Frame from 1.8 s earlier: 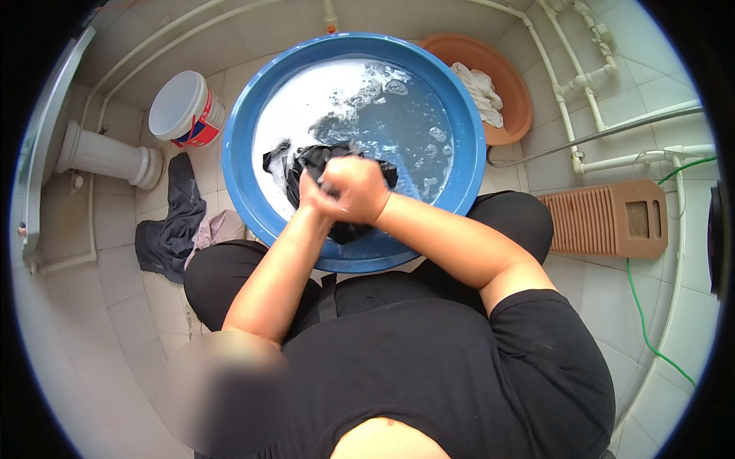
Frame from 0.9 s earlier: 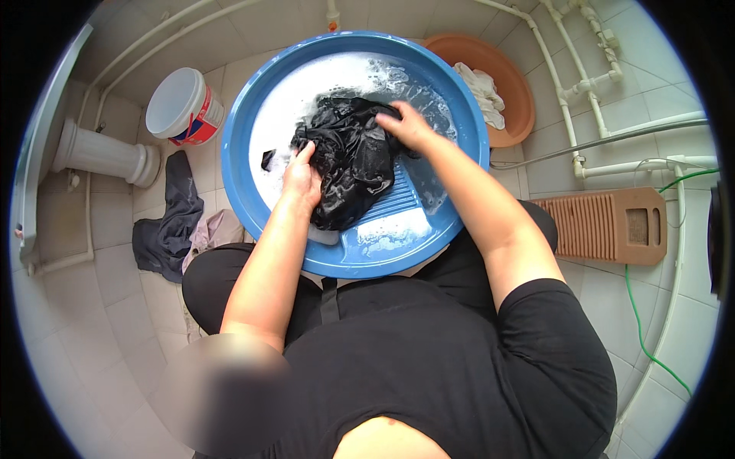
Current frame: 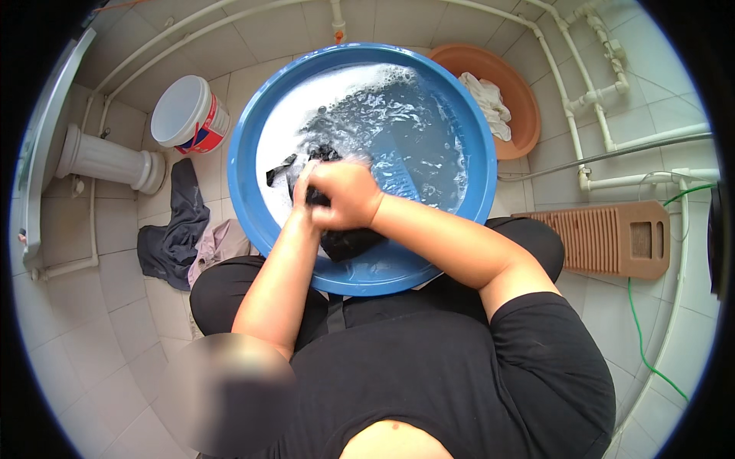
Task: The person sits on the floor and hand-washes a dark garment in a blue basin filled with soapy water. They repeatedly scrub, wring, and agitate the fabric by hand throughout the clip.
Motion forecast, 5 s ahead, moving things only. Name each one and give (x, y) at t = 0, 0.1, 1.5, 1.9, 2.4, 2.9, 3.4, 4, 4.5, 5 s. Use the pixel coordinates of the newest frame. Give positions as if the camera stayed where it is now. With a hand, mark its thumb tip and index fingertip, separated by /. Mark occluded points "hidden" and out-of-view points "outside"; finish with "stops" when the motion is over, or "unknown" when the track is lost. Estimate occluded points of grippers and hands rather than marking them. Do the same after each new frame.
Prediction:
wet black garment: (335, 212) (351, 213) (350, 220) (355, 204) (352, 199) (350, 222) (358, 196) (338, 190) (341, 183) (360, 195)
left hand: (315, 156)/(336, 154) (329, 161)/(350, 159) (322, 159)/(342, 160) (328, 162)/(351, 160) (321, 152)/(328, 146) (325, 163)/(348, 160) (320, 159)/(343, 157) (308, 176)/(325, 154) (317, 169)/(328, 181) (325, 162)/(323, 154)
right hand: (318, 195)/(317, 174) (337, 153)/(347, 139) (326, 163)/(338, 167) (353, 129)/(367, 137) (358, 160)/(359, 146) (329, 160)/(341, 162) (377, 120)/(393, 117) (299, 237)/(303, 223) (307, 210)/(318, 211) (388, 148)/(405, 145)

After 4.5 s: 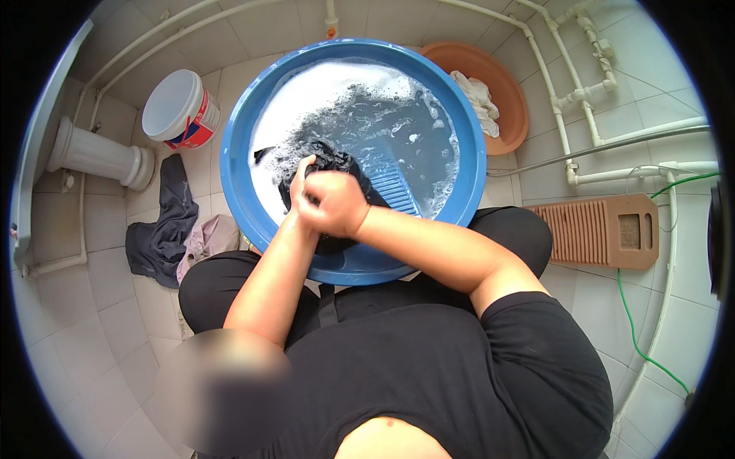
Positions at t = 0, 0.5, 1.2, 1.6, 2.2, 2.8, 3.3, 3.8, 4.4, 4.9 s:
wet black garment: (333, 172) (351, 187) (338, 207) (342, 187) (334, 156) (307, 162) (301, 164) (327, 147) (301, 161) (305, 167)
left hand: (309, 159)/(320, 172) (317, 153)/(315, 146) (319, 159)/(339, 158) (315, 137)/(335, 139) (359, 168)/(388, 192) (319, 154)/(344, 151) (314, 162)/(333, 152) (325, 149)/(340, 150) (312, 192)/(326, 180) (333, 161)/(353, 158)
right hand: (299, 198)/(310, 199) (379, 141)/(395, 139) (324, 150)/(337, 155) (354, 115)/(370, 123) (382, 132)/(393, 128) (329, 149)/(346, 159) (310, 176)/(328, 181) (389, 134)/(403, 137) (302, 216)/(321, 209) (325, 161)/(342, 169)

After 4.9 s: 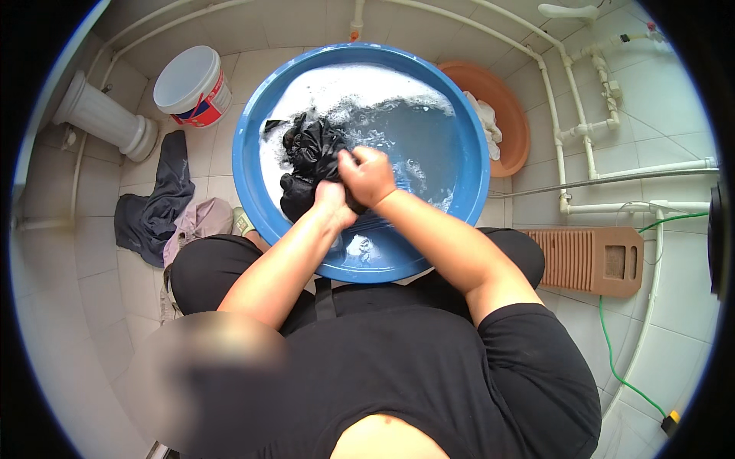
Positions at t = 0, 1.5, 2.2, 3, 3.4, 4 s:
wet black garment: (315, 161) (349, 169) (388, 160) (351, 160) (366, 165) (383, 170)
left hand: (342, 159)/(362, 159) (330, 205)/(320, 174) (341, 189)/(348, 166) (327, 146)/(315, 137) (320, 132)/(338, 135) (325, 148)/(339, 151)
right hand: (337, 157)/(352, 168) (370, 156)/(344, 133) (463, 123)/(453, 110) (373, 138)/(385, 119) (319, 205)/(320, 174) (318, 179)/(328, 172)

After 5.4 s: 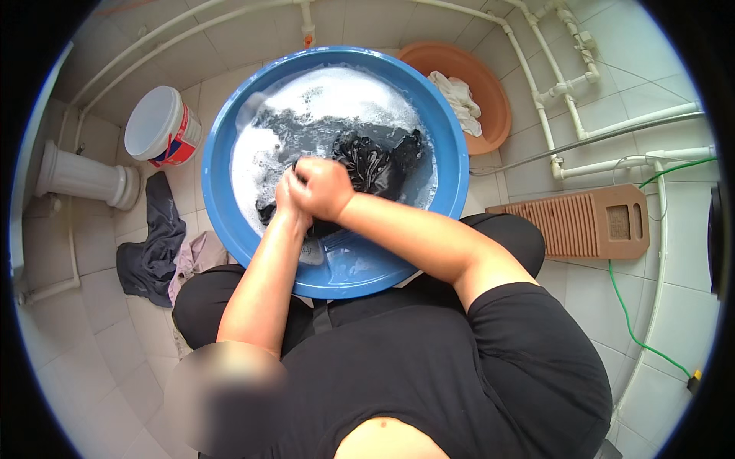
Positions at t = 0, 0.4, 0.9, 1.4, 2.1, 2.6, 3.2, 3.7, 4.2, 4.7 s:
wet black garment: (362, 170) (330, 184) (352, 180) (365, 166) (356, 166) (354, 176) (313, 151) (320, 135) (326, 163) (307, 184)
left hand: (293, 167)/(313, 161) (280, 165)/(291, 159) (288, 162)/(307, 159) (291, 163)/(309, 159) (278, 155)/(296, 152) (297, 170)/(309, 170) (314, 182)/(304, 173) (302, 189)/(299, 184) (314, 201)/(297, 172) (256, 166)/(279, 152)
right hand: (292, 172)/(305, 175) (322, 155)/(342, 139) (279, 224)/(291, 214) (288, 172)/(301, 175) (289, 194)/(293, 180) (287, 208)/(302, 205) (355, 185)/(353, 163) (354, 175)/(359, 149) (370, 134)/(363, 131) (357, 158)/(353, 151)

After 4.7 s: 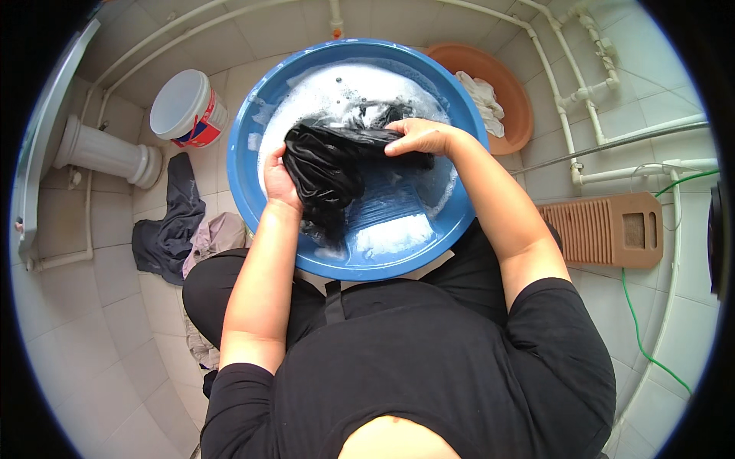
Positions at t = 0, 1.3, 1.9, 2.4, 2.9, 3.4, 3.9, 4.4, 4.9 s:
wet black garment: (333, 166) (360, 184) (360, 163) (370, 152) (363, 151) (356, 169) (375, 148) (364, 151) (361, 172)
left hand: (284, 146)/(308, 133) (330, 143)/(347, 142) (326, 144)/(347, 143) (313, 145)/(325, 136) (323, 158)/(341, 152) (328, 154)/(332, 148) (324, 154)/(331, 138) (326, 158)/(336, 161) (329, 148)/(342, 146)
right hand: (384, 145)/(380, 139) (331, 150)/(339, 149) (380, 117)/(392, 123) (318, 179)/(331, 170) (316, 177)/(327, 180) (384, 133)/(398, 133) (319, 187)/(325, 176) (314, 189)/(326, 191) (394, 124)/(404, 132)

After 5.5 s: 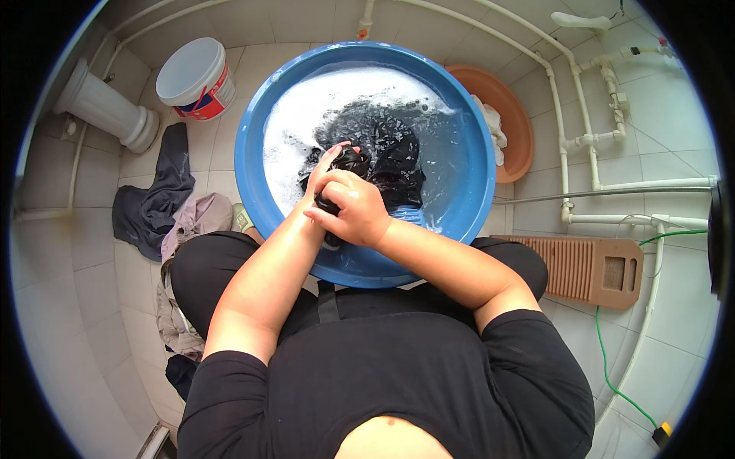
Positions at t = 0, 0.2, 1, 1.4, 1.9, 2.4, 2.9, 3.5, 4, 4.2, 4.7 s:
wet black garment: (379, 166) (381, 187) (358, 147) (365, 148) (356, 138) (370, 144) (365, 148) (364, 134) (378, 151) (368, 158) (365, 172)
left hand: (335, 149)/(345, 143) (346, 151)/(358, 155) (329, 161)/(306, 125) (308, 153)/(314, 137) (313, 163)/(315, 147) (300, 121)/(319, 118) (360, 168)/(354, 133) (343, 147)/(331, 133) (325, 128)/(344, 122) (325, 139)/(341, 135) (352, 141)/(367, 149)
right hand: (316, 207)/(330, 194) (343, 166)/(351, 168) (393, 157)/(401, 150) (421, 134)/(432, 130) (417, 146)/(412, 132) (440, 119)/(432, 118) (383, 164)/(388, 127) (390, 143)/(411, 129) (337, 170)/(344, 157) (318, 185)/(327, 177) (362, 146)/(367, 155)

